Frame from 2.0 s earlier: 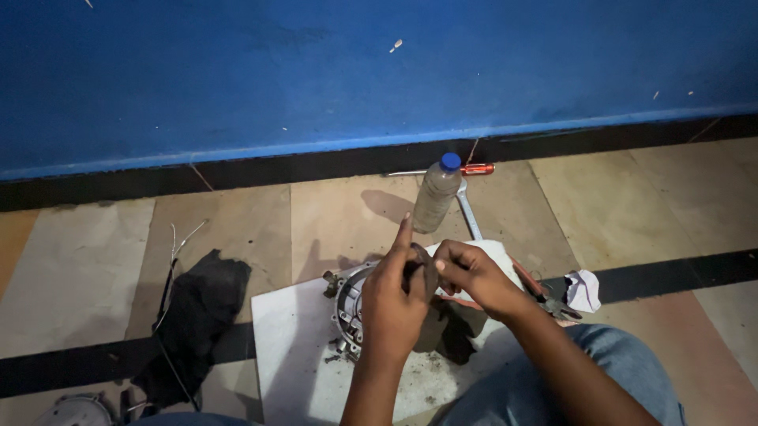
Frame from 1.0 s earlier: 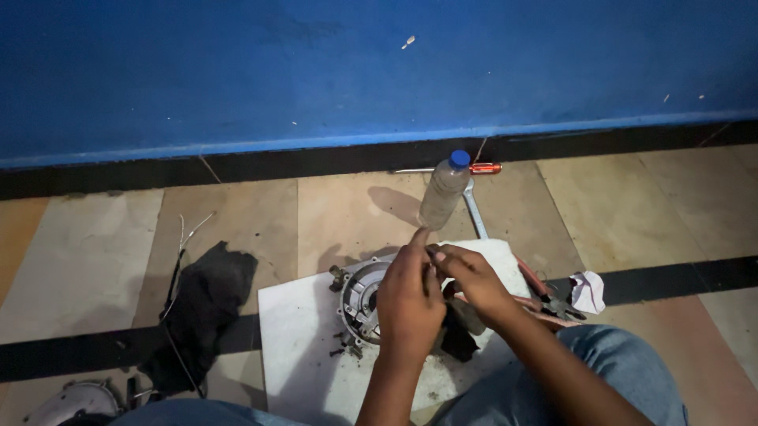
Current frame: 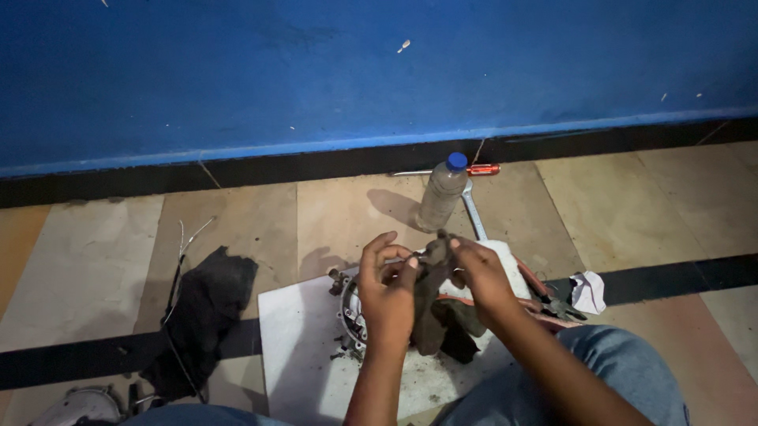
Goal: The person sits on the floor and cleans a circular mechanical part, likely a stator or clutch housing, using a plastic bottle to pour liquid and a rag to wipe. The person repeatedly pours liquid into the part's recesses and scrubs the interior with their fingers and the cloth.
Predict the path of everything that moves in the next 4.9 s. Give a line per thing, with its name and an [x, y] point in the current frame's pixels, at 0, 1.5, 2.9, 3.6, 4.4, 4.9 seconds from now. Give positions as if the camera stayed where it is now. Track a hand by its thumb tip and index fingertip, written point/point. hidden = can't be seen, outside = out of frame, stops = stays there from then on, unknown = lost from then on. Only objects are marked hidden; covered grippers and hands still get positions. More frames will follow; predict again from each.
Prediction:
left hand: [415, 264]/[395, 235] [420, 256]/[420, 266] [419, 266]/[419, 269] [409, 264]/[422, 268] [420, 262]/[410, 270] [419, 263]/[413, 272]
right hand: [455, 242]/[444, 254] [434, 266]/[425, 260] [436, 260]/[431, 268] [431, 285]/[419, 266] [430, 263]/[420, 266] [435, 271]/[419, 270]

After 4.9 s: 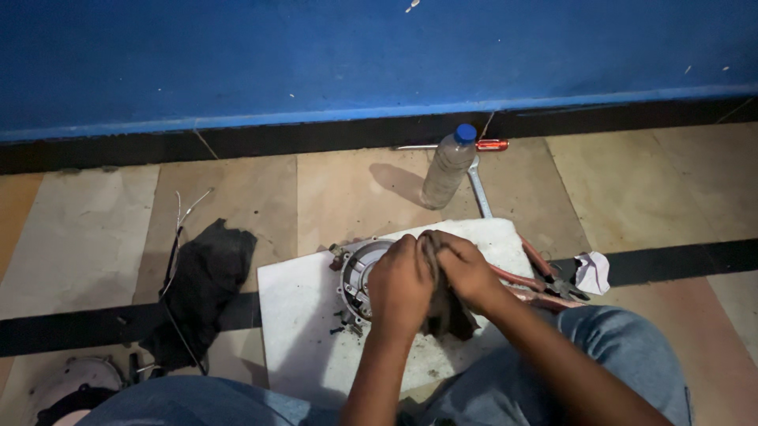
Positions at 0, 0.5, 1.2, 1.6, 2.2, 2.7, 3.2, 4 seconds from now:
right hand: [439, 252]/[423, 251] [437, 250]/[431, 257] [433, 249]/[431, 252] [440, 236]/[424, 236] [455, 231]/[438, 231] [444, 247]/[432, 235] [445, 259]/[439, 251] [441, 242]/[435, 248]

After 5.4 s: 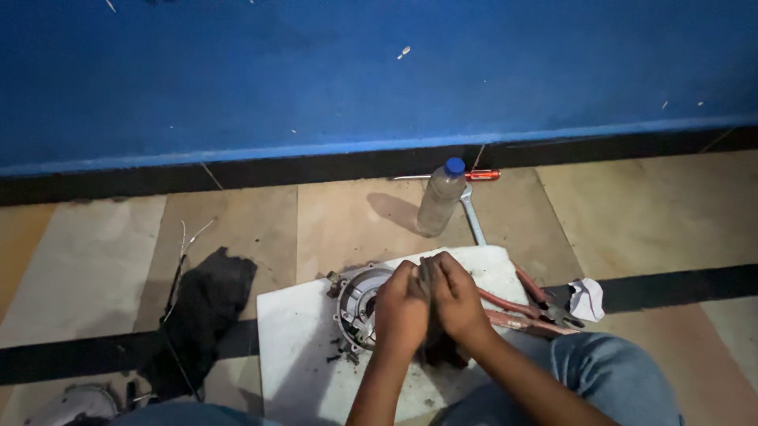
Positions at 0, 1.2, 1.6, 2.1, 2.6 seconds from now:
dirty olive-brown rag: [434, 316] [452, 311] [455, 307] [456, 303] [466, 299]
left hand: [419, 274]/[420, 279] [159, 256]/[165, 255] [122, 353]/[118, 350] [129, 360]/[121, 363] [110, 318]/[115, 317]
right hand: [430, 271]/[428, 280] [466, 259]/[459, 268] [469, 253]/[463, 262] [476, 251]/[464, 257] [493, 246]/[480, 254]

